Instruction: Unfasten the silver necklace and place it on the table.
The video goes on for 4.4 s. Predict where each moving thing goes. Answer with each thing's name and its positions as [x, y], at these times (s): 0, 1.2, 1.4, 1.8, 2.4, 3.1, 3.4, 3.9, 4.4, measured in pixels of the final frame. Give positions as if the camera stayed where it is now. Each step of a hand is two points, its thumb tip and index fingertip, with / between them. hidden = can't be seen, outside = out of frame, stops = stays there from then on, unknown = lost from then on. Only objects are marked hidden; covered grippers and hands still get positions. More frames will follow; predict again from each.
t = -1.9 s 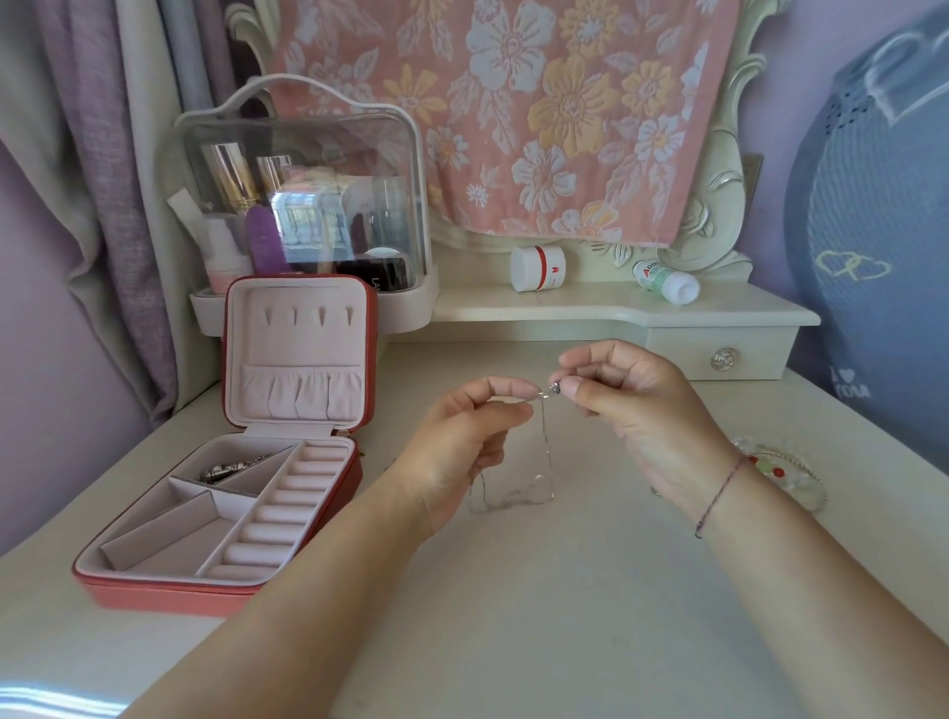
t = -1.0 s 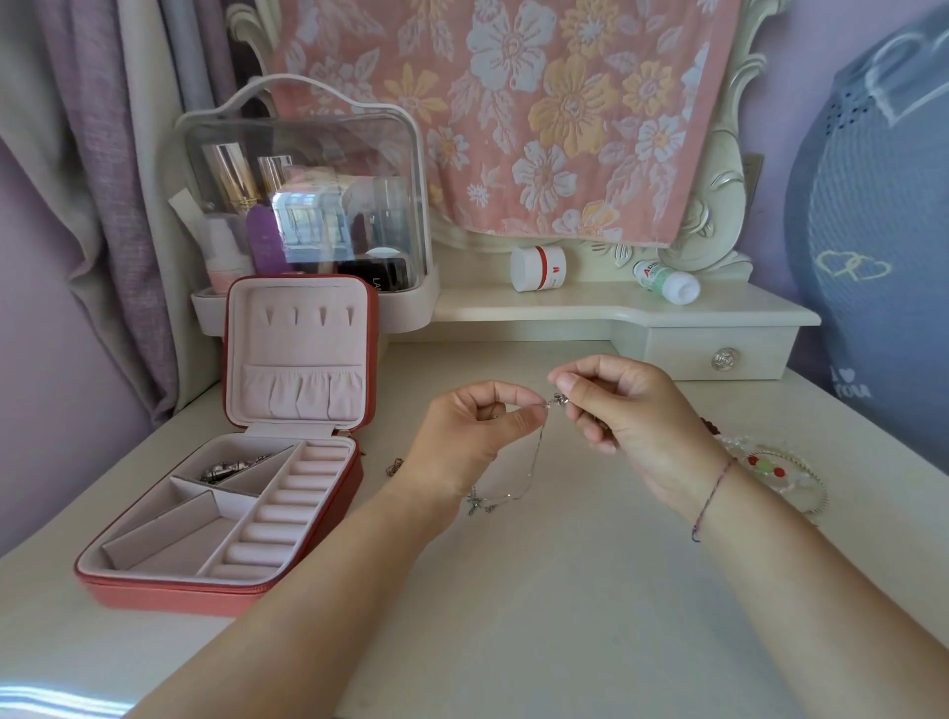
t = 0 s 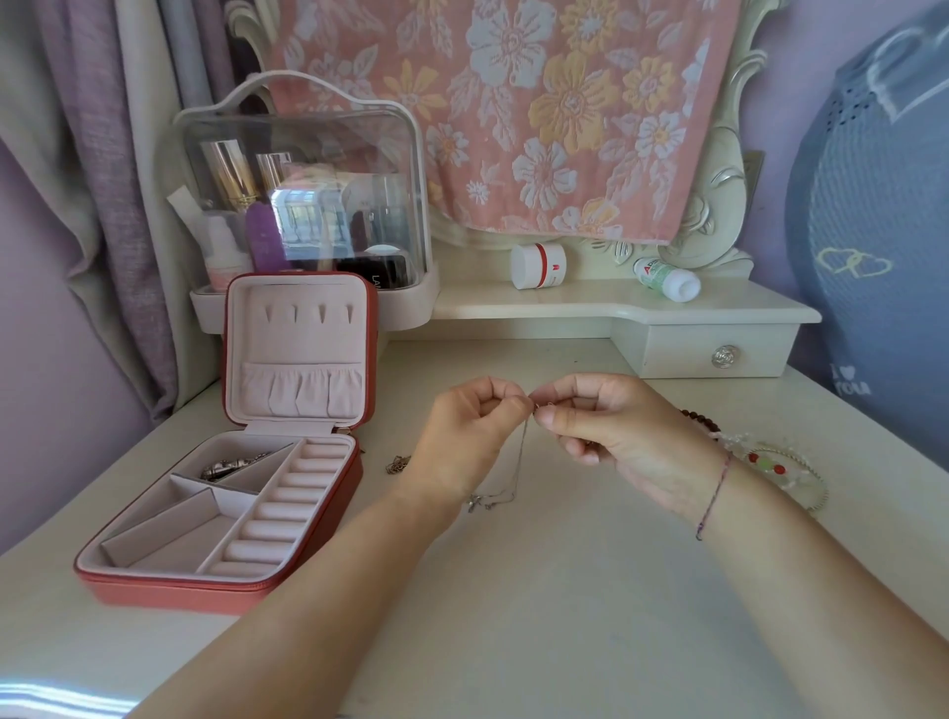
silver chain necklace: [522, 445] [540, 436] [542, 438] [527, 445] [532, 446] [544, 445] [544, 446] [532, 450] [536, 448]
left hand: [523, 400]/[523, 412] [532, 395]/[550, 413] [546, 403]/[558, 414] [550, 409]/[547, 410] [535, 399]/[538, 409] [542, 396]/[546, 405] [550, 403]/[555, 413] [545, 412]/[548, 422] [545, 411]/[549, 418]
right hand: [534, 416]/[525, 406] [558, 390]/[543, 387] [555, 387]/[539, 384] [537, 416]/[531, 396] [546, 408]/[539, 399] [553, 398]/[545, 389] [549, 401]/[539, 394] [539, 427]/[529, 403] [542, 411]/[535, 403]

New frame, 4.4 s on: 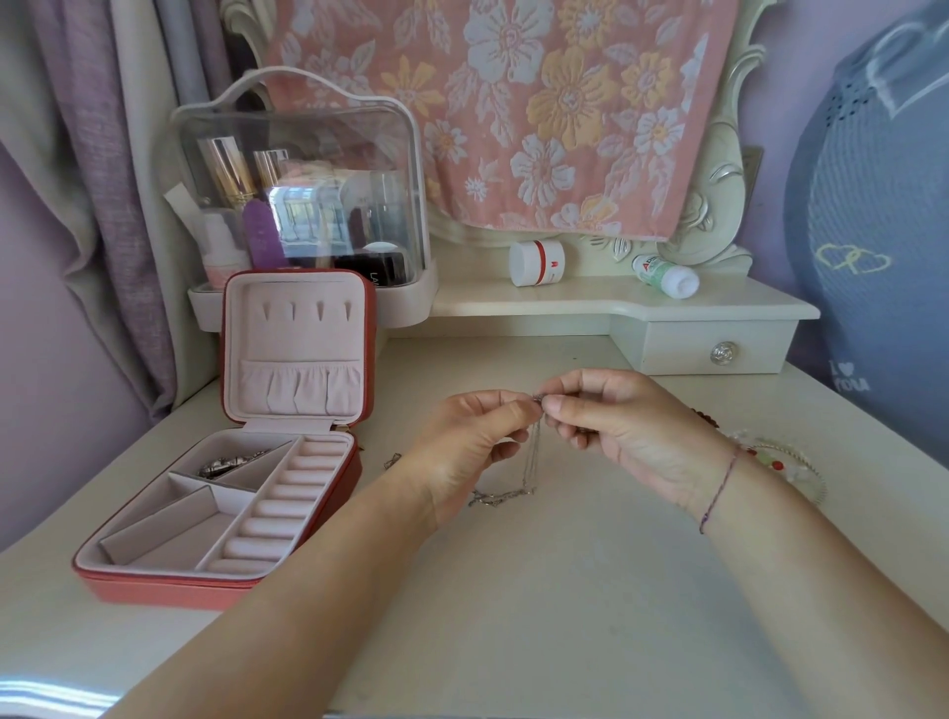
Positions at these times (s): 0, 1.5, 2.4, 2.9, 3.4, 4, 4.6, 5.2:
silver chain necklace: [534, 445] [547, 428] [576, 415] [560, 399] [554, 410] [583, 398] [570, 389] [573, 395]
left hand: [543, 408]/[547, 415] [477, 382]/[473, 381] [494, 381]/[504, 388] [481, 358]/[477, 397] [539, 416]/[538, 420] [532, 460]/[532, 449] [512, 416]/[512, 412] [506, 412]/[499, 399]
right hand: [540, 408]/[533, 399] [592, 366]/[592, 365] [593, 356]/[592, 355] [620, 351]/[617, 349] [611, 344]/[607, 344] [630, 338]/[626, 335] [633, 335]/[629, 332] [636, 335]/[632, 332]

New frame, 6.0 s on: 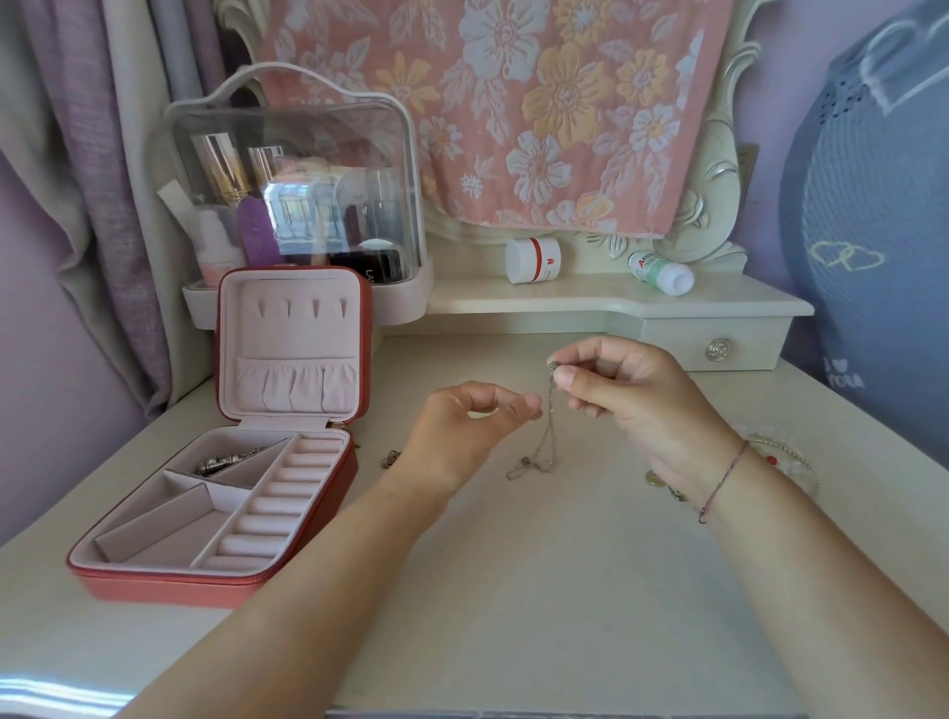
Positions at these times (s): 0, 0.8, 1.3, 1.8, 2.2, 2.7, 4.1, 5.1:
silver chain necklace: [549, 427] [528, 419] [525, 417] [536, 424] [526, 422] [533, 419] [543, 427] [542, 426]
left hand: [538, 392]/[540, 410] [528, 382]/[539, 400] [528, 386]/[535, 393] [543, 406]/[543, 416] [516, 384]/[522, 393] [526, 382]/[534, 396] [552, 395]/[558, 407] [546, 395]/[549, 417]
right hand: [553, 372]/[549, 365] [540, 383]/[531, 394] [546, 381]/[543, 381] [552, 373]/[555, 376] [551, 374]/[552, 377] [540, 382]/[529, 391] [546, 381]/[535, 369] [547, 390]/[537, 366]

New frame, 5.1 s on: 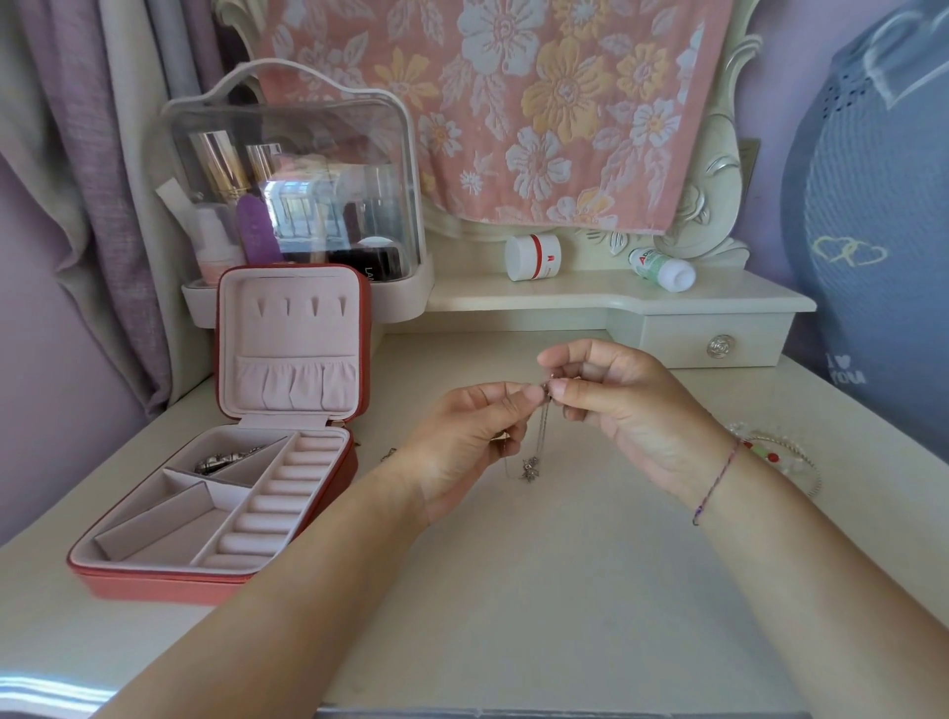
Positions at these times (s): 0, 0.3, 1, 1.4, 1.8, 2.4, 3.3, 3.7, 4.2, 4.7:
silver chain necklace: [541, 424] [545, 427] [541, 427] [536, 428] [524, 434] [526, 443] [521, 443] [541, 412] [550, 425] [547, 424]
left hand: [545, 393]/[549, 414] [546, 403]/[549, 410] [539, 402]/[554, 404] [531, 392]/[542, 395] [530, 386]/[541, 404] [535, 395]/[531, 396] [529, 389]/[522, 390] [523, 383]/[534, 380] [530, 389]/[531, 406] [480, 346]/[475, 375]
right hand: [547, 387]/[536, 363] [549, 386]/[543, 361] [549, 384]/[543, 361] [539, 397]/[537, 388] [522, 408]/[530, 401] [523, 411]/[520, 405] [524, 412]/[524, 420] [564, 372]/[567, 375] [565, 375]/[587, 379] [568, 375]/[614, 387]

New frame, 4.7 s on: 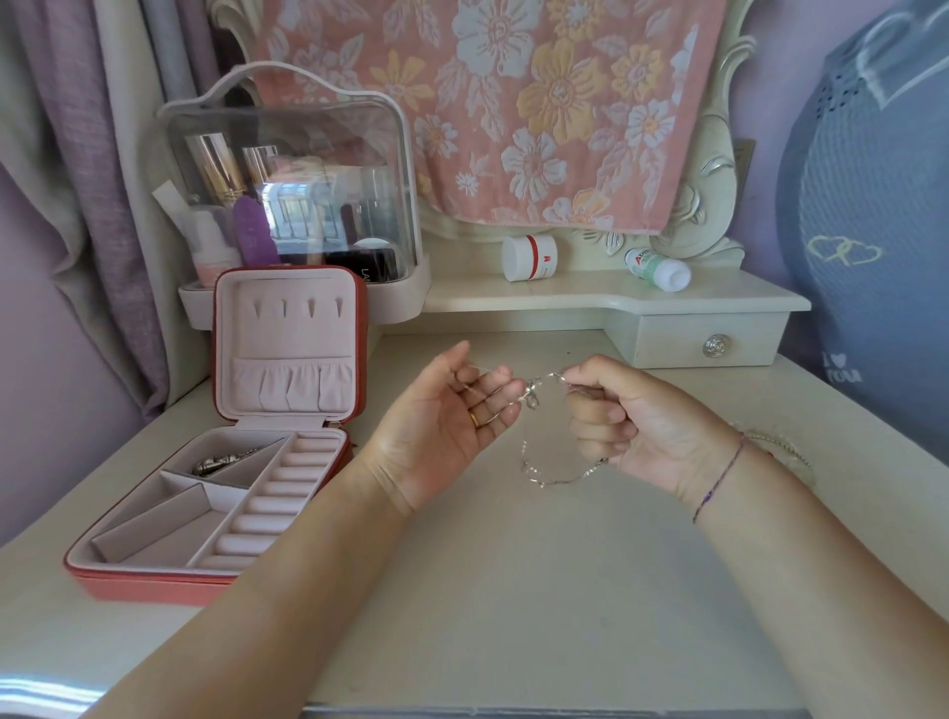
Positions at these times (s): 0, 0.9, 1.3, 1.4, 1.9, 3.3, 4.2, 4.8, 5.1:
silver chain necklace: [543, 424] [560, 430] [569, 391] [571, 396] [569, 405] [529, 448] [529, 440] [537, 427] [536, 430]
left hand: [475, 347]/[471, 376] [448, 337]/[440, 377] [448, 344]/[453, 368] [472, 357]/[482, 380] [529, 373]/[537, 396] [524, 390]/[530, 393] [517, 373]/[527, 393] [524, 381]/[534, 392] [518, 375]/[530, 392]
right hand: [564, 375]/[609, 387] [613, 342]/[618, 352] [633, 333]/[634, 339] [630, 330]/[631, 334] [572, 349]/[579, 350] [513, 417]/[517, 382] [519, 399]/[523, 394] [547, 368]/[537, 367] [535, 382]/[519, 374]

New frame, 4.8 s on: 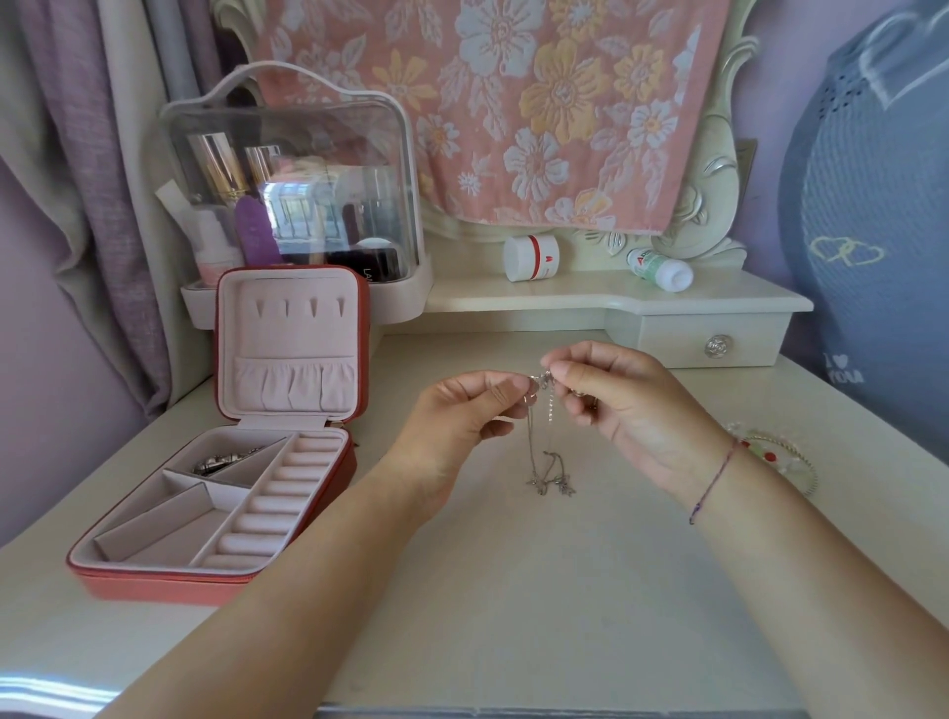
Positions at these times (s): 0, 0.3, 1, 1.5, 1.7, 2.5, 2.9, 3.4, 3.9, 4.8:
silver chain necklace: [540, 427] [538, 430] [539, 435] [546, 429] [541, 429] [571, 426] [566, 398] [558, 367] [587, 435] [544, 423]
left hand: [526, 382]/[536, 392] [521, 375]/[532, 392] [524, 372]/[535, 408] [511, 364]/[509, 396] [496, 356]/[506, 388] [471, 337]/[478, 384] [456, 354]/[439, 398] [435, 345]/[426, 390] [522, 379]/[534, 430] [497, 384]/[497, 401]
right hand: [549, 368]/[539, 367] [537, 383]/[522, 374] [536, 393]/[528, 399] [556, 361]/[573, 394] [554, 354]/[575, 399] [637, 297]/[628, 342] [665, 284]/[649, 305] [666, 287]/[658, 304] [594, 335]/[564, 340] [552, 379]/[539, 366]

